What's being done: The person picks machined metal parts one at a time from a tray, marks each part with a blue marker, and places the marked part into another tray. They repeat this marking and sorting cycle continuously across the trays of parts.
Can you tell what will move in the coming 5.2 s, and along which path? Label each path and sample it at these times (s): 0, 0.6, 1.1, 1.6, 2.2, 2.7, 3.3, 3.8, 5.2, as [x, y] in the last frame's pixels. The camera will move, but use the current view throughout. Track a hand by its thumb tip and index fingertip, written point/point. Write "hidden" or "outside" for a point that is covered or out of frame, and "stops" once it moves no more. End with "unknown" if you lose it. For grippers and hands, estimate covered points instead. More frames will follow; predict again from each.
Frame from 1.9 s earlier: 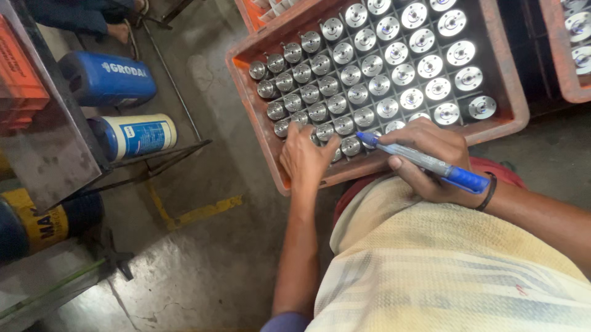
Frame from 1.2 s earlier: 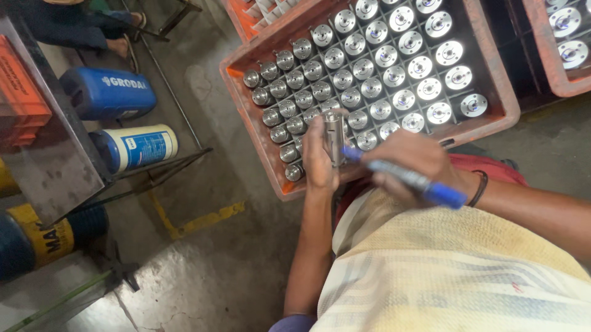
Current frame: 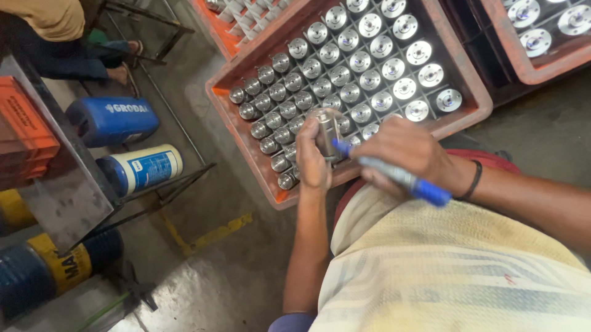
blue marker pen: [392, 172] [399, 176] [429, 152] [407, 179] [444, 154] [431, 175] [434, 164] [465, 152] [465, 154]
machined metal cylinder: hidden hidden hidden hidden hidden [337, 110] [356, 121] [353, 116] hidden
left hand: [310, 122]/[332, 110] [318, 127]/[323, 115] [349, 128]/[327, 120] [324, 110]/[348, 104] [344, 138]/[328, 119] [317, 108]/[331, 82] [358, 105]/[359, 92] [376, 113]/[352, 99] [376, 117]/[366, 102]
right hand: [366, 168]/[360, 156] [373, 172]/[366, 159] [400, 146]/[394, 131] [380, 174]/[376, 162] [414, 144]/[410, 125] [403, 163]/[400, 150] [404, 154]/[402, 139] [434, 142]/[432, 123] [438, 142]/[436, 124]

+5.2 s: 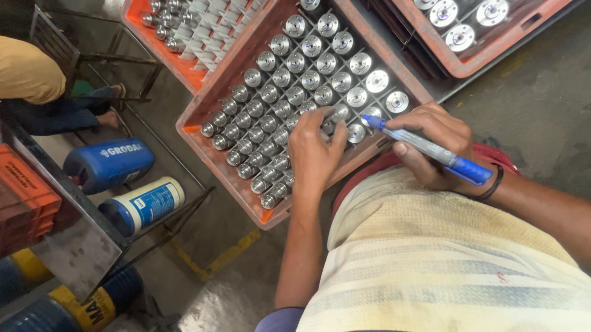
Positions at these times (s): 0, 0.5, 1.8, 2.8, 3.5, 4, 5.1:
blue marker pen: [426, 148] [404, 175] [421, 153] [415, 156] [384, 185] [385, 171] [395, 151]
left hand: [343, 124]/[331, 111] [303, 124]/[321, 100] [341, 147]/[324, 140] [324, 133]/[325, 129] [274, 139]/[299, 128] [307, 125]/[304, 113] [293, 157]/[327, 181]
right hand: [399, 141]/[394, 125] [375, 167]/[372, 155] [391, 146]/[387, 128] [382, 148]/[375, 134] [359, 178]/[352, 167] [359, 170]/[350, 162] [365, 150]/[358, 134]

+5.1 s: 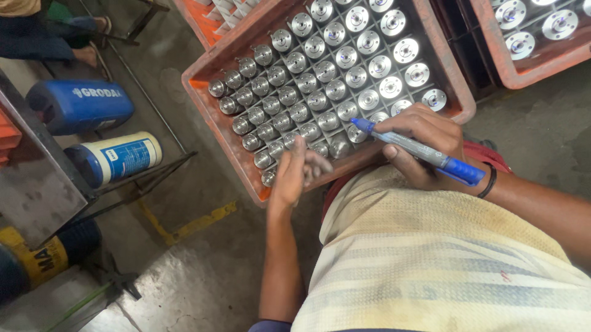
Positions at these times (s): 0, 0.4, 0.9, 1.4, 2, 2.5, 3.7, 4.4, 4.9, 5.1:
blue marker pen: [417, 151] [415, 152] [380, 182] [393, 166] [390, 164] [370, 173] [357, 196] [352, 192] [362, 167] [362, 165]
machined metal cylinder: hidden [309, 153] [312, 133] [309, 142] hidden hidden hidden hidden hidden hidden
machined metal cylinder: hidden hidden hidden hidden [283, 159] [302, 142] hidden hidden hidden hidden
machined metal cylinder: hidden hidden hidden hidden hidden hidden [259, 169] [276, 167] [282, 175] [282, 175]
left hand: [300, 136]/[329, 168] [317, 162]/[303, 148] [287, 119]/[314, 109] [318, 140]/[311, 132] [289, 156]/[279, 137] [288, 128]/[299, 116] [250, 154]/[260, 133] [273, 147]/[276, 130] [280, 179]/[266, 173] [282, 183]/[266, 170]
right hand: [385, 144]/[382, 126] [384, 145]/[381, 127] [353, 179]/[349, 169] [362, 161]/[356, 146] [358, 162]/[352, 149] [344, 172]/[338, 161] [338, 193]/[326, 182] [331, 195]/[321, 185] [337, 168]/[327, 152] [339, 167]/[328, 151]

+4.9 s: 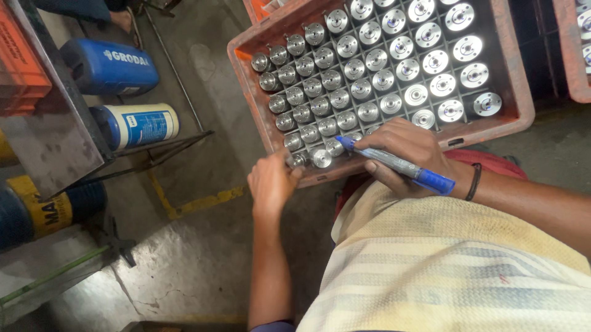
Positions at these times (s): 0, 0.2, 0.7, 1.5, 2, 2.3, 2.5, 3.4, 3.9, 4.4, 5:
blue marker pen: [395, 164] [396, 162] [369, 173] [386, 168] [395, 160] [400, 155] [371, 192] [392, 164] [390, 166] [382, 175] [404, 155]
machined metal cylinder: [297, 160] [296, 161] [307, 145] [291, 168] [300, 161] stops
machined metal cylinder: [285, 122] [285, 122] [285, 122] [285, 122] [285, 122] [262, 128] [294, 136] [285, 129] [285, 126] stops
machined metal cylinder: [302, 114] [302, 114] [302, 114] [302, 114] [302, 114] [302, 114] [302, 114] [302, 114] [275, 120] [320, 126] [301, 116]
left hand: [301, 167]/[288, 158] [302, 171]/[288, 155] [292, 136]/[305, 124] [297, 168]/[283, 156] [297, 129]/[276, 118] [272, 136]/[251, 117] [264, 120]/[293, 109] [294, 136]/[277, 124] [265, 126]/[264, 102] [316, 112]/[316, 103] [312, 114]/[300, 101]
right hand: [368, 162]/[361, 143] [371, 160]/[363, 143] [347, 176]/[340, 165] [361, 166]/[353, 150] [368, 159]/[360, 142] [372, 151]/[365, 135] [350, 188]/[341, 174] [368, 159]/[359, 143] [362, 161]/[355, 149] [359, 169]/[353, 160] [375, 150]/[370, 134]

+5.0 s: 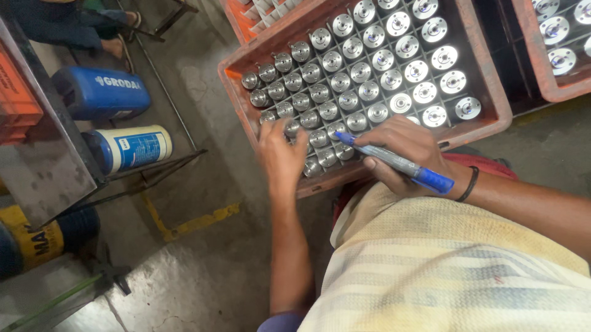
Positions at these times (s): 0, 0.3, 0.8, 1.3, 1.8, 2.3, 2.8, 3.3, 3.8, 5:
blue marker pen: [394, 161] [400, 160] [389, 164] [401, 158] [413, 151] [397, 173] [400, 173] [428, 147] [407, 172] [437, 142]
machined metal cylinder: hidden [293, 126] [323, 131] [302, 128] hidden hidden hidden hidden hidden hidden
machined metal cylinder: hidden hidden hidden hidden [274, 105] [303, 111] [338, 123] [324, 117] hidden hidden
left hand: [303, 127]/[291, 115] [303, 127]/[290, 113] [308, 113]/[324, 104] [313, 129]/[298, 115] [288, 98]/[279, 103] [295, 104]/[306, 91] [334, 107]/[334, 96] [338, 116]/[323, 104] [314, 91]/[338, 84] [365, 97]/[342, 89]
right hand: [366, 158]/[360, 142] [370, 155]/[365, 139] [364, 161]/[358, 146] [375, 152]/[370, 136] [386, 144]/[381, 127] [374, 164]/[369, 152] [374, 170]/[370, 158] [403, 142]/[399, 125] [389, 164]/[382, 150] [414, 134]/[413, 119]

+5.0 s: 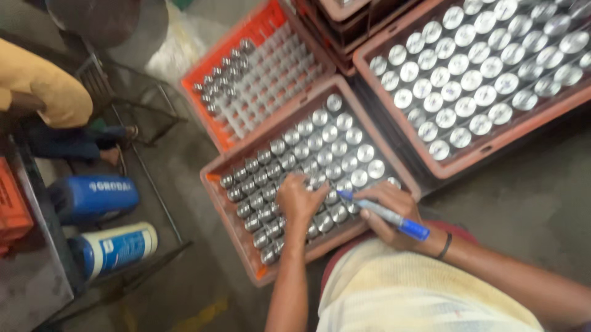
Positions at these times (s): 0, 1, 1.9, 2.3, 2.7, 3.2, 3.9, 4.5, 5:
blue marker pen: [383, 214] [379, 226] [377, 234] [388, 218] [387, 219] [391, 215] [376, 224] [382, 210] [367, 211]
machined metal cylinder: hidden hidden [313, 177] [331, 187] [322, 182] hidden hidden hidden hidden
machined metal cylinder: hidden hidden hidden hidden hidden [315, 162] [328, 184] hidden hidden
machined metal cylinder: hidden hidden hidden hidden hidden hidden hidden [307, 157] [316, 170]
left hand: [326, 182]/[306, 177] [318, 184]/[312, 178] [302, 168]/[318, 159] [321, 171]/[333, 169] [332, 177]/[323, 168] [329, 161]/[312, 157] [328, 168]/[331, 159] [326, 155]/[305, 146] [301, 150]/[318, 148]
right hand: [365, 210]/[360, 197] [358, 221]/[352, 208] [362, 224]/[357, 212] [368, 214]/[364, 200] [369, 214]/[365, 201] [371, 210]/[366, 197] [358, 220]/[352, 206] [363, 205]/[357, 191] [348, 209]/[344, 198]

